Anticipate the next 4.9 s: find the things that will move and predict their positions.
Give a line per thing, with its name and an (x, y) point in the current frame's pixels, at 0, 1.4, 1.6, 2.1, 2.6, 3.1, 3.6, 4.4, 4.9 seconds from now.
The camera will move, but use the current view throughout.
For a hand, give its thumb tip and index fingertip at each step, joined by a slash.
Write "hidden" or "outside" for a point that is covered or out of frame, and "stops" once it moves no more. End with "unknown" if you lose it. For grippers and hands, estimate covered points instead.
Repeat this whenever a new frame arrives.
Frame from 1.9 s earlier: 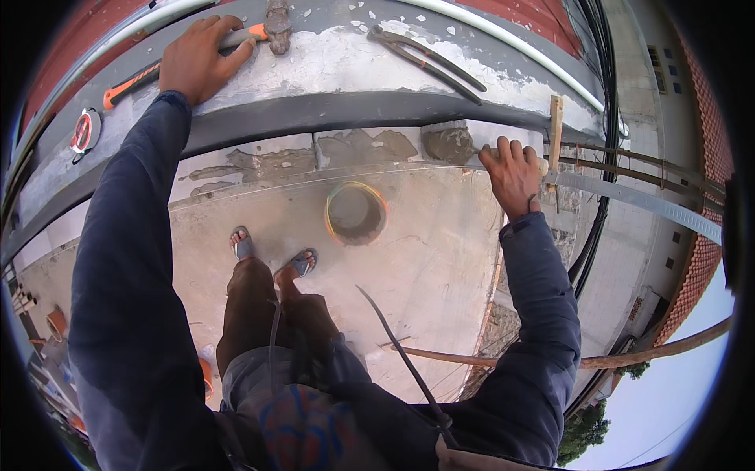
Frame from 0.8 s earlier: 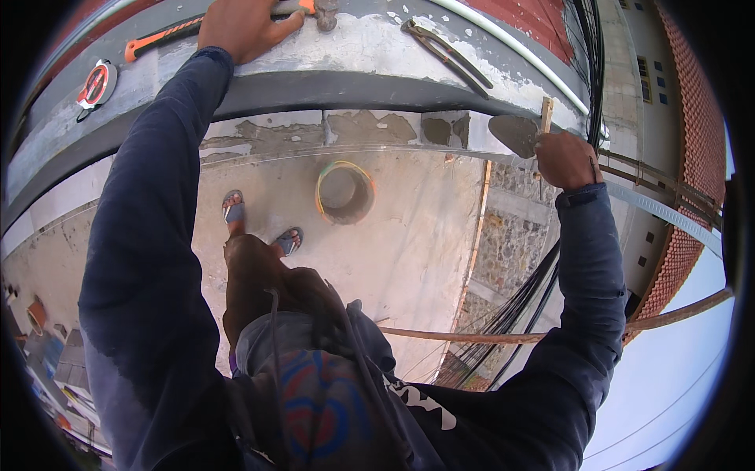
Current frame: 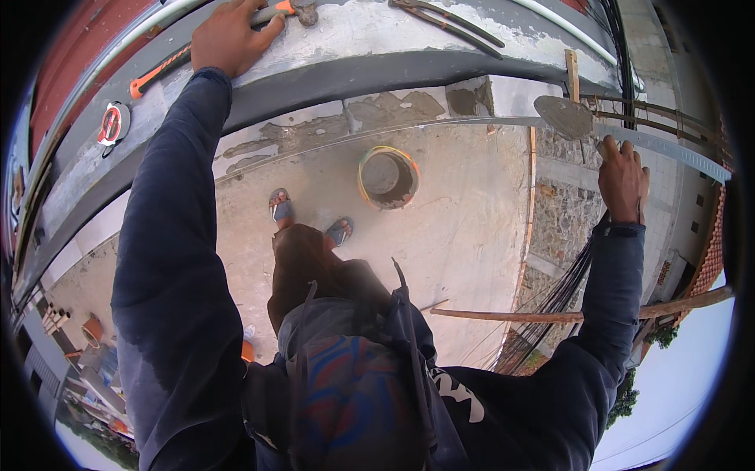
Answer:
wooden-handled mortar trowel: (582, 127) (377, 170) stops
long light-grey concrete block: hidden (405, 418) (386, 411) (376, 398) (379, 373) (340, 322) (335, 293) (424, 328) (342, 281)
left hand: (278, 18)/(263, 3) (289, 13)/outside (357, 241)/(371, 219) (425, 398)/(432, 375) (364, 348)/(359, 357) (328, 291)/(347, 290) (288, 274)/(302, 274) (335, 376)/(372, 316) (308, 339)/(313, 275)
right hand: (613, 161)/(608, 146) (324, 359)/(324, 354) (375, 440)/(374, 442) (379, 418)/(380, 403) (358, 403)/(391, 402) (322, 382)/(369, 380) (308, 357)/(358, 355) (414, 373)/(429, 333) (393, 307)/(376, 274)

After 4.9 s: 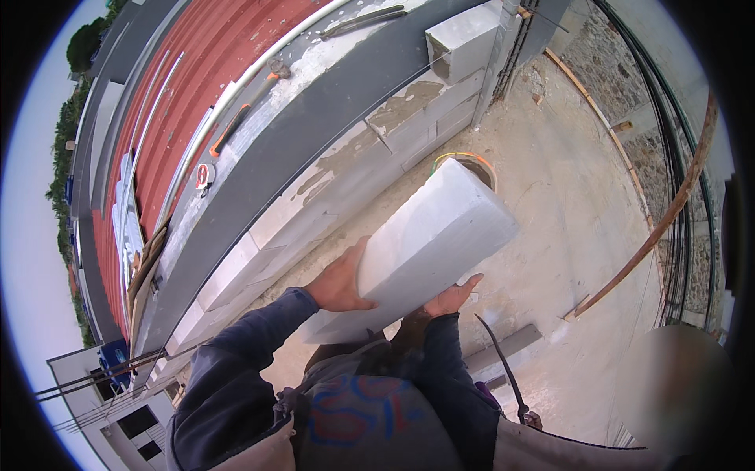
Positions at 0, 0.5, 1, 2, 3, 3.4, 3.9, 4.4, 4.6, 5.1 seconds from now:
long light-grey concrete block: (413, 253) (360, 261) (252, 192) (317, 104) (391, 93) (385, 97) (360, 133) (365, 121) (359, 126) (364, 122)
left hand: (375, 305)/(365, 236) (306, 313)/(302, 256) (203, 268)/(196, 199) (268, 172)/(265, 114) (351, 140)/(342, 91) (352, 145)/(343, 97) (277, 198)/(270, 181) (285, 188)/(289, 189) (283, 190)/(286, 195) (285, 190)/(284, 201)
right hand: (484, 275)/(457, 247) (457, 267)/(462, 267) (476, 290)/(484, 287) (490, 217)/(495, 217) (484, 248)/(490, 250) (469, 258)/(476, 259) (403, 105)/(436, 114) (385, 96)/(424, 101) stops

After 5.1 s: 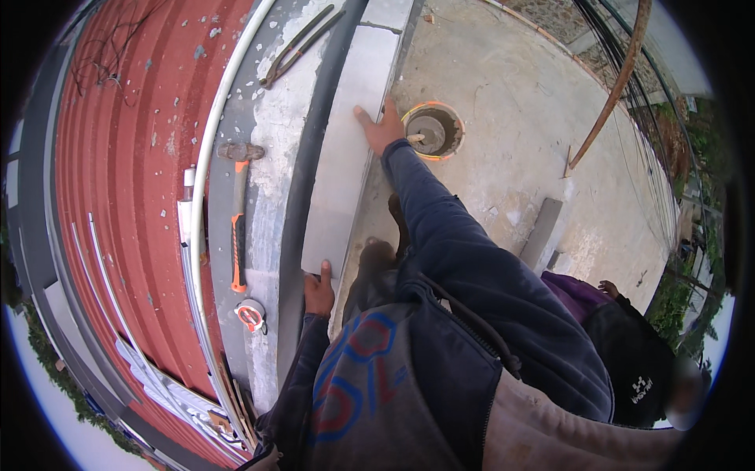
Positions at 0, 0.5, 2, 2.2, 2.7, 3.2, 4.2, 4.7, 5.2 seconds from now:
long light-grey concrete block: (347, 147) (346, 144) (352, 161) (351, 168) (339, 184) (344, 158) (340, 169) (353, 137) (350, 151)
hammer with orange and black handle: (238, 217) (238, 217) (238, 217) (236, 228) (288, 193) (431, 221) (439, 206) (428, 89) (419, 118)
left hand: (326, 262)/(324, 271) (329, 263)/(324, 271) (334, 258)/(336, 268) (332, 267)/(331, 271) (330, 254)/(326, 264) (333, 252)/(327, 265) (335, 235)/(304, 218) (342, 189)/(313, 166) (342, 194)/(313, 171)
right hand: (356, 110)/(387, 94) (361, 110)/(389, 93) (326, 21)/(319, 12) (257, 151)/(241, 140) (246, 166)/(242, 153) (433, 196)/(429, 193) (434, 207)/(436, 206) (442, 109)/(440, 73) (432, 129)/(423, 102)

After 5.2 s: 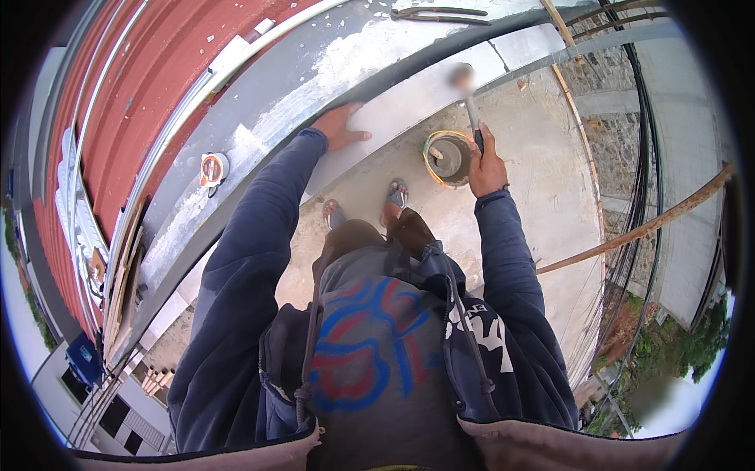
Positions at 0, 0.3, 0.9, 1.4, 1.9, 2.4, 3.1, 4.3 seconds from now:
long light-grey concrete block: (401, 112) (403, 111) (363, 139) (357, 138) (362, 134) (373, 129) (405, 110) (392, 124)
hammer with orange and black handle: (477, 130) (457, 193) (340, 242) (360, 246) (330, 215) (337, 207) (432, 164) (405, 184)
left hand: (368, 136)/(360, 103) (374, 133)/(364, 100) (375, 131)/(365, 94) (374, 129)/(363, 92) (372, 129)/(362, 93) (376, 131)/(366, 94) (384, 133)/(374, 98) (339, 168)/(334, 125)
right hand: (475, 146)/(484, 124) (449, 209)/(457, 202) (326, 256)/(334, 244) (355, 252)/(348, 254) (331, 221)/(319, 221) (341, 215)/(327, 216) (417, 184)/(427, 183) (383, 208)/(397, 192)

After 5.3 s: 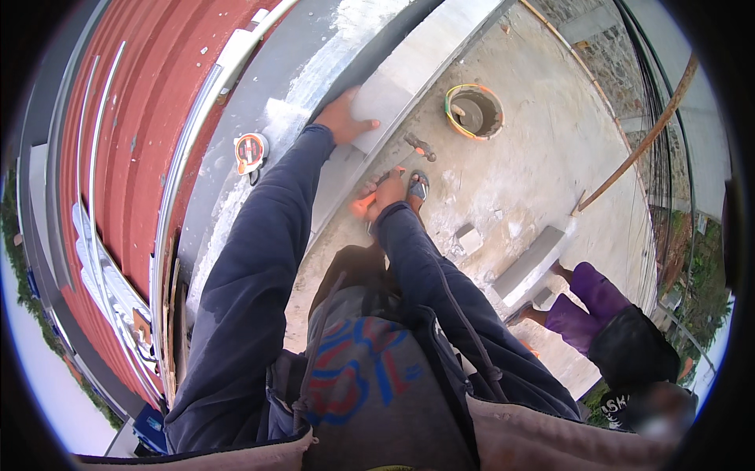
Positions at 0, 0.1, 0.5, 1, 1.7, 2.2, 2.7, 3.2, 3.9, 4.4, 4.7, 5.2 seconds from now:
long light-grey concrete block: (413, 68) (407, 75) (407, 73) (417, 59) (424, 59) (422, 56) (431, 45) (430, 51) (416, 58) (403, 76) stops
hammer with orange and black handle: (394, 173) (390, 172) (398, 167) (471, 76) (470, 68) (479, 73) (532, 34) (497, 119) (469, 72) (447, 102) (462, 144) (400, 177)
left hand: (376, 124)/(355, 87) (375, 124)/(354, 88) (376, 124)/(355, 87) (378, 124)/(358, 88) (371, 130)/(354, 95) (369, 130)/(350, 98) (406, 84)/(389, 46) (418, 81)/(400, 41) (405, 87)/(385, 52) (367, 131)/(337, 131) (368, 131)/(346, 141) (365, 133)/(341, 141)
right hand: (397, 171)/(386, 173) (393, 171)/(381, 176) (400, 168)/(392, 172) (470, 96)/(480, 91) (476, 70)/(467, 68) (479, 72)/(471, 74) (528, 47)/(534, 39) (490, 129)/(497, 124) (472, 90)/(477, 66) (443, 120)/(458, 100) (452, 152)/(460, 143) (396, 170)/(394, 171)

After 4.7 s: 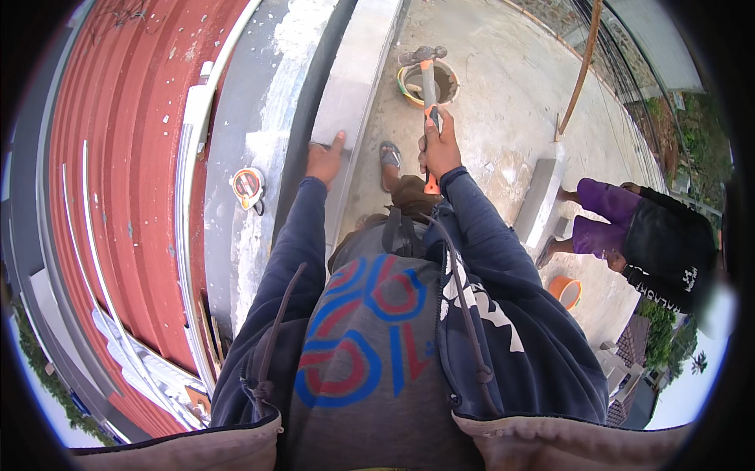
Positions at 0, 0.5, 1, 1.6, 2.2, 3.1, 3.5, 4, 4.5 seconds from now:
long light-grey concrete block: (355, 73) (357, 71) (358, 57) (366, 48) (366, 49) (373, 29) stops
hammer with orange and black handle: (431, 112) (388, 164) (395, 156) (419, 109) (436, 78) (410, 45) (408, 68) (392, 90) (403, 101)
left hand: (344, 133)/(327, 151) (342, 136)/(323, 152) (344, 135)/(326, 153) (354, 128)/(335, 128) (350, 135)/(330, 134) (382, 44)/(367, 5) stops
right hand: (426, 122)/(429, 112) (382, 160)/(381, 162) (391, 151)/(386, 154) (401, 107)/(405, 109) (428, 69)/(433, 70) (403, 47)/(409, 50) (396, 67)/(402, 72) (384, 97)/(385, 99) (394, 107)/(393, 110)

